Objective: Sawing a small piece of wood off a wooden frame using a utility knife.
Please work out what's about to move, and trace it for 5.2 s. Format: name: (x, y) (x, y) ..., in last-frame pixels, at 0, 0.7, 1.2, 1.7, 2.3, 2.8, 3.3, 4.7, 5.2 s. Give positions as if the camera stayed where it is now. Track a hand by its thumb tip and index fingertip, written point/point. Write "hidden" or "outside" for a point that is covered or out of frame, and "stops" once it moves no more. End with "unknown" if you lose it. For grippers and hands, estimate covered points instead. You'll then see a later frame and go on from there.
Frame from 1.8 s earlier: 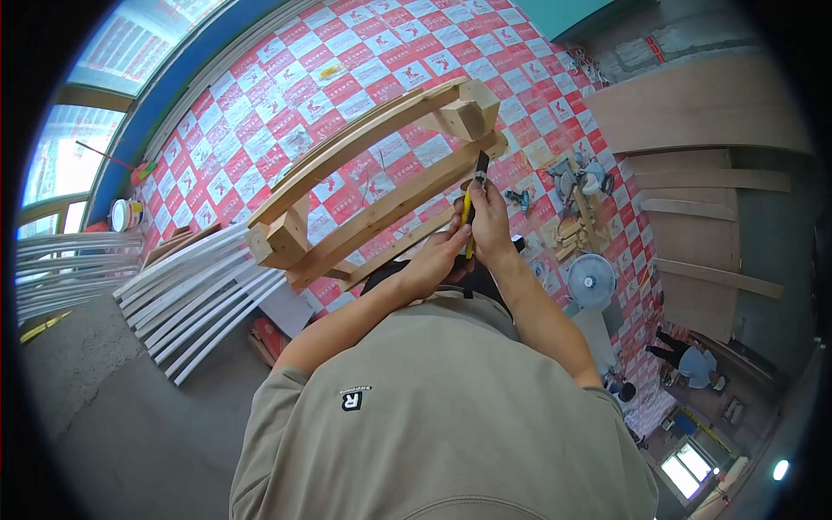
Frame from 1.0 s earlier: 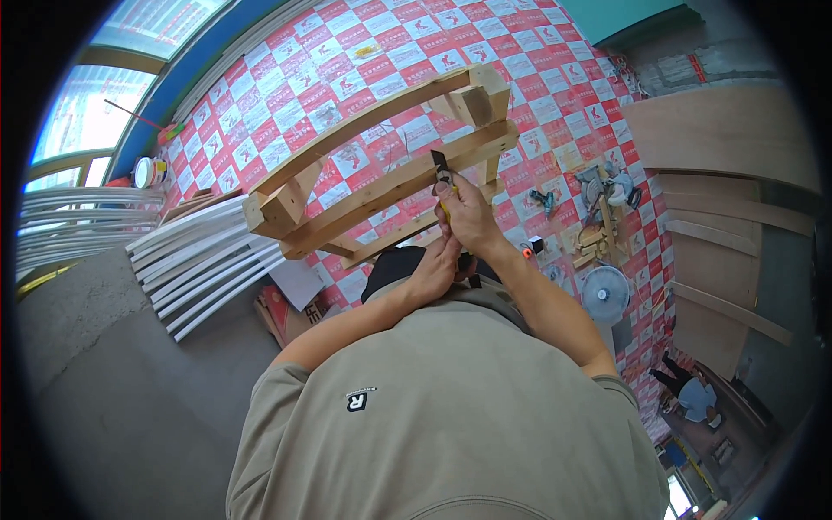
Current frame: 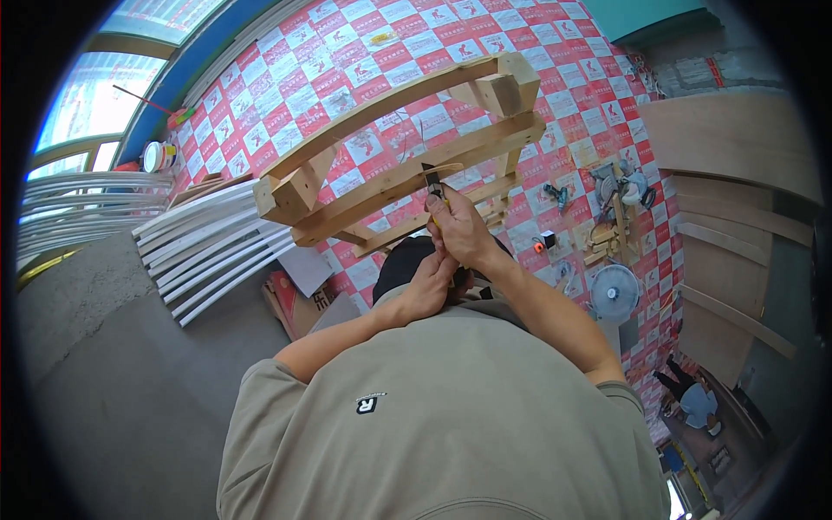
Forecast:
yellow utility knife: (441, 211) (425, 220) (413, 229) (356, 269) (375, 245) (350, 255) (336, 268) (550, 215) (501, 194)
left hand: (456, 249)/(469, 267) (441, 258)/(452, 271) (432, 264)/(445, 270) (398, 282)/(413, 279) (402, 270)/(416, 282) (372, 287)/(387, 296) (360, 298)/(377, 307) (442, 156)/(417, 160) (384, 182)/(367, 188)
right hand: (428, 196)/(429, 210) (412, 208)/(411, 218) (398, 214)/(401, 228) (341, 275)/(342, 271) (359, 240)/(365, 247) (332, 254)/(340, 259) (315, 268)/(322, 267) (552, 192)/(548, 198) (482, 188)/(492, 165)

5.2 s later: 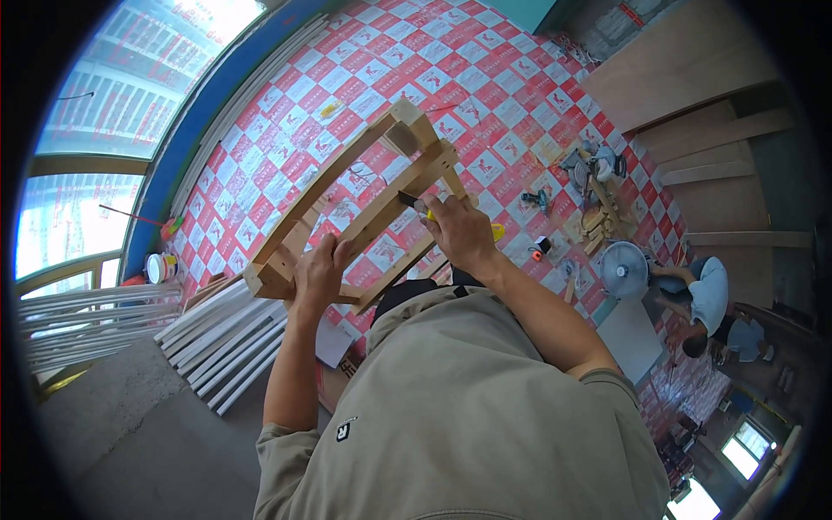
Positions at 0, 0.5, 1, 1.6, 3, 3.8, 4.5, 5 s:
yellow utility knife: (447, 220) (457, 201) (472, 182) (493, 172) (468, 176) (501, 115) (477, 144) (477, 139)
left hand: (346, 243)/(336, 252) (344, 242)/(333, 249) (346, 243)/(335, 250) (360, 254)/(359, 247) (396, 234)/(375, 217) (394, 233)/(375, 224) stops
right hand: (429, 221)/(430, 198) (439, 203)/(439, 181) (461, 181)/(467, 168) (473, 174)/(486, 160) (449, 182)/(451, 161) (475, 124)/(487, 102) (459, 158)/(452, 136) (456, 152)/(454, 135)

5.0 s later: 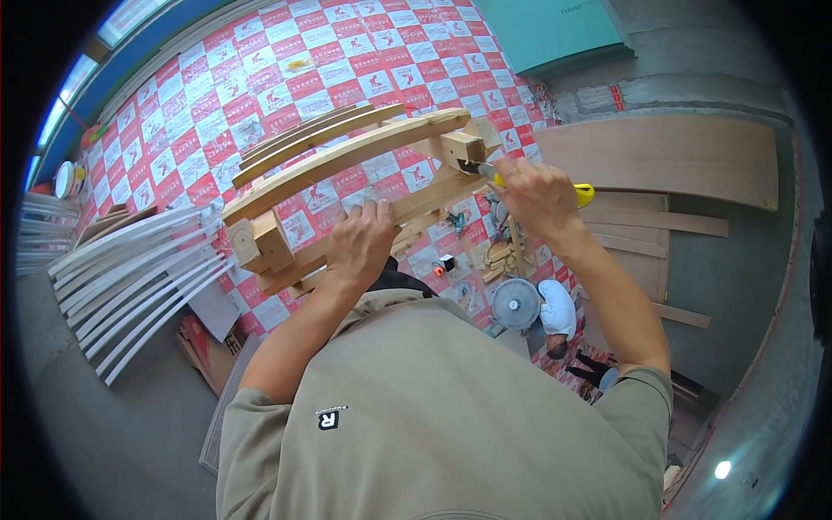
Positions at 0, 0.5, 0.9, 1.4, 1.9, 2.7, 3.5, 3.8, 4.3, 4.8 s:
yellow utility knife: (523, 182) (587, 140) (514, 172) (658, 137) (500, 180) (504, 177) (519, 181) (526, 183) (516, 202) (514, 185)
right hand: (496, 183)/(505, 169) (554, 136)/(573, 128) (488, 174)/(498, 160) (639, 118)/(655, 119) (478, 175)/(497, 166) (483, 171)/(503, 169) (491, 174)/(510, 167) (502, 180)/(522, 170) (488, 196)/(509, 185) (486, 181)/(505, 169)

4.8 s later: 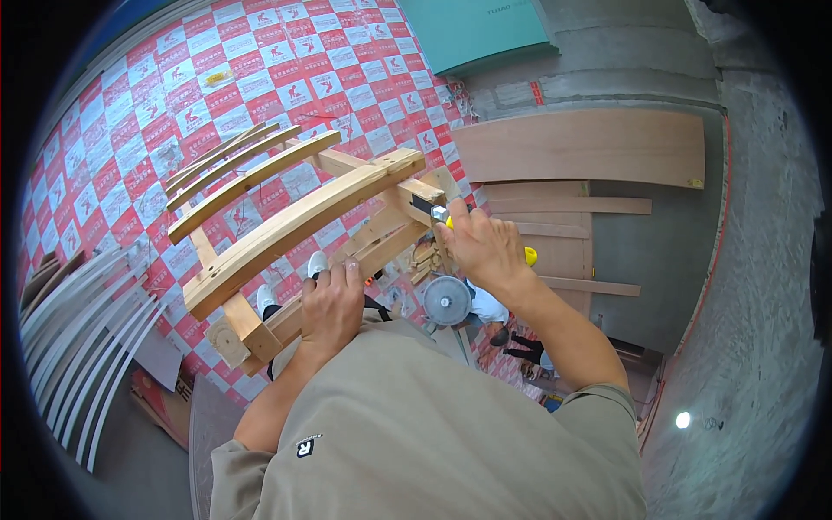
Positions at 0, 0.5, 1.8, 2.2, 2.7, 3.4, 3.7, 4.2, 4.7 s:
yellow utility knife: (469, 229) (472, 234) (475, 224) (517, 215) (470, 225) stops
right hand: (443, 227)/(461, 213) (444, 235)/(458, 217) (450, 222)/(466, 208) (490, 217)/(506, 210) (447, 222)/(463, 211) (447, 221)/(464, 216) (443, 220)/(460, 213) (454, 218)/(473, 212) (454, 218)/(470, 210)

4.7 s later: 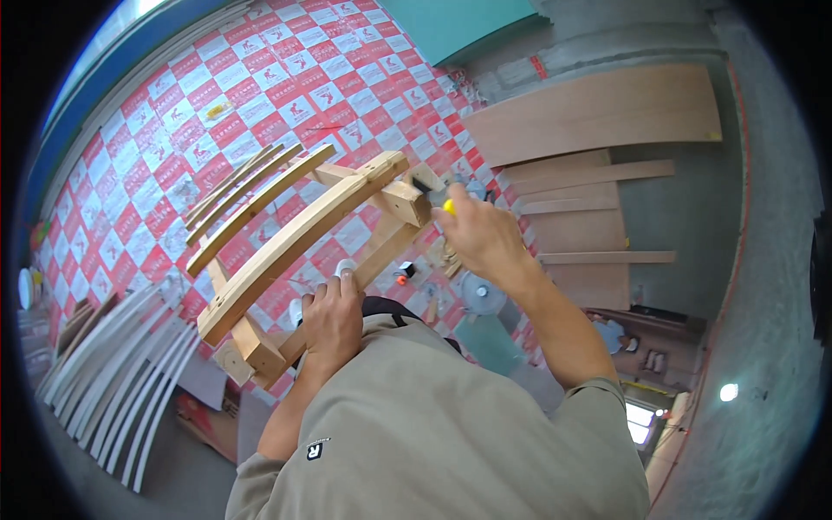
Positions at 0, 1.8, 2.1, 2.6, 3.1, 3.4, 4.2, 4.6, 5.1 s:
yellow utility knife: (464, 214) (425, 221) (420, 224) (416, 222) (443, 216) (433, 213) (444, 239) (439, 220) (432, 217)
left hand: (359, 296)/(346, 276) (340, 288)/(325, 277) (339, 288)/(320, 273) (340, 289)/(323, 274) (338, 290)/(320, 276) (340, 288)/(322, 277) (351, 286)/(332, 273) (352, 285)/(324, 278) (354, 286)/(327, 284)
right hand: (446, 214)/(463, 202) (408, 226)/(419, 212) (399, 236)/(412, 222) (397, 232)/(408, 217) (429, 216)/(441, 202) (415, 212)/(422, 198) (449, 210)/(439, 221) (424, 219)/(436, 203) (410, 218)/(421, 202)

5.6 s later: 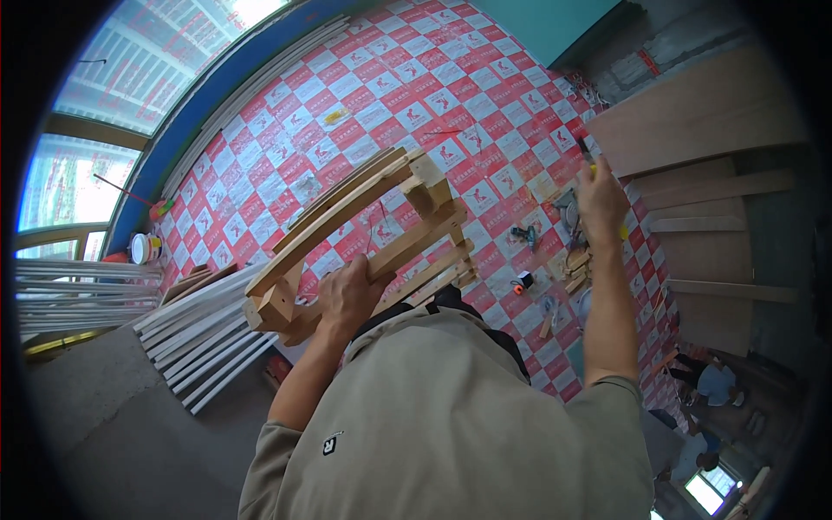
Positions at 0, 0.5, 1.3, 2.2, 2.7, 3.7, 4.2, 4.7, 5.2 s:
yellow utility knife: (598, 182) (471, 209) (477, 204) (482, 155) (472, 158) (480, 156) (533, 123) (478, 164) (481, 160)
left hand: (389, 277)/(364, 275) (391, 279)/(365, 276) (392, 279)/(367, 277) (400, 283)/(379, 276) (396, 283)/(387, 278) (397, 286)/(394, 279) stops
right hand: (566, 158)/(574, 158) (448, 209)/(456, 195) (455, 204)/(461, 192) (457, 156)/(472, 154) (453, 172)/(457, 160) (479, 165)/(469, 158) (518, 137)/(509, 129) (473, 175)/(462, 164) (475, 169)/(466, 157)

